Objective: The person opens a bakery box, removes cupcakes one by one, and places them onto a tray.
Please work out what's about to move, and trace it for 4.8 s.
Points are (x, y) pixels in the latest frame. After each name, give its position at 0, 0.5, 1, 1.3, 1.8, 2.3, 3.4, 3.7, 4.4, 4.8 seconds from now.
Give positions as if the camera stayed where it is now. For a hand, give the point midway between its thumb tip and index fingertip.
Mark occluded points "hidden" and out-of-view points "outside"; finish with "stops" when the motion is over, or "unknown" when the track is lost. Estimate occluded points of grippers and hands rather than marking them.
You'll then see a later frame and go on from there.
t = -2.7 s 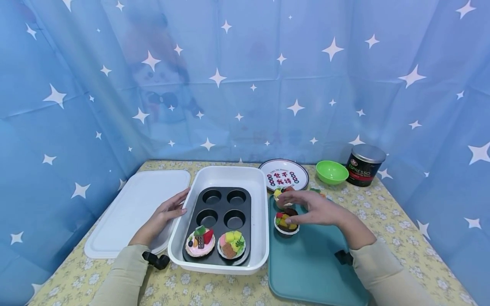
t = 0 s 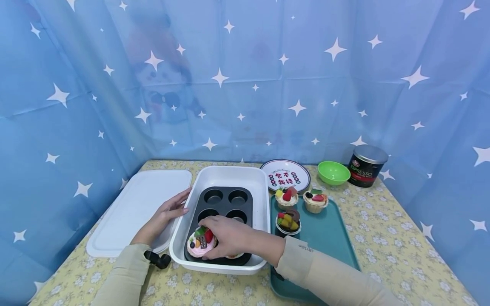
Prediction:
pink frosted cupcake with strawberry: (201, 241) (201, 242) (201, 243) (200, 244) (200, 244) (200, 242) (209, 231) (218, 227) (248, 211) (271, 205)
right hand: (206, 240) (205, 241) (205, 242) (206, 242) (205, 243) (203, 241) (213, 231) (223, 226) (255, 211) (277, 205)

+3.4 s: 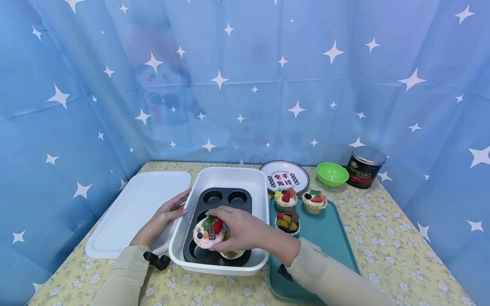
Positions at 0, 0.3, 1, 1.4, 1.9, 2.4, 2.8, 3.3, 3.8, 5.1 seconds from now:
pink frosted cupcake with strawberry: (209, 232) (218, 227) (249, 212) (272, 206) (296, 202) (315, 206) (318, 215) (318, 223) (317, 227) (317, 227)
right hand: (213, 231) (222, 227) (254, 211) (276, 206) (303, 200) (321, 205) (323, 213) (323, 220) stops

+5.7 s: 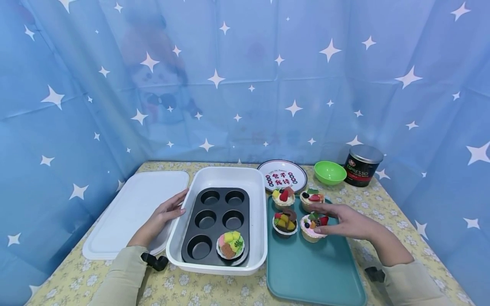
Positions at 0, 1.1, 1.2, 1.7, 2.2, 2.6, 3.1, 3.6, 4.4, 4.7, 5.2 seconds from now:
right hand: (318, 217) (315, 213) (313, 212) (302, 209) (283, 215) (266, 222) (244, 234) (237, 244) (235, 248) stops

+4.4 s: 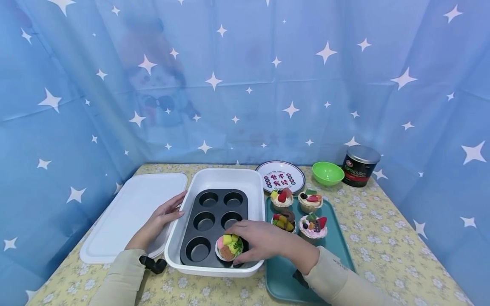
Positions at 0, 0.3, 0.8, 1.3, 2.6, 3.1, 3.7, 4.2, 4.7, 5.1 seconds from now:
cupcake with yellow, pink and green toppings: (229, 247) (230, 248) (230, 249) (230, 249) (228, 250) (228, 250) (228, 244) (233, 236) (253, 227) (263, 225)
right hand: (234, 249) (234, 251) (235, 251) (235, 251) (233, 250) (233, 250) (233, 247) (239, 238) (259, 230) (268, 227)

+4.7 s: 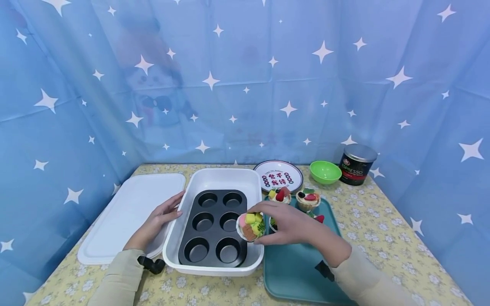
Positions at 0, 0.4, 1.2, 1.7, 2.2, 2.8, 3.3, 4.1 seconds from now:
cupcake with yellow, pink and green toppings: (251, 226) (261, 224) (279, 233) (280, 239) (282, 255) stops
right hand: (257, 229) (266, 226) (285, 234) (286, 240) (289, 254) (289, 256) (291, 254) (293, 252)

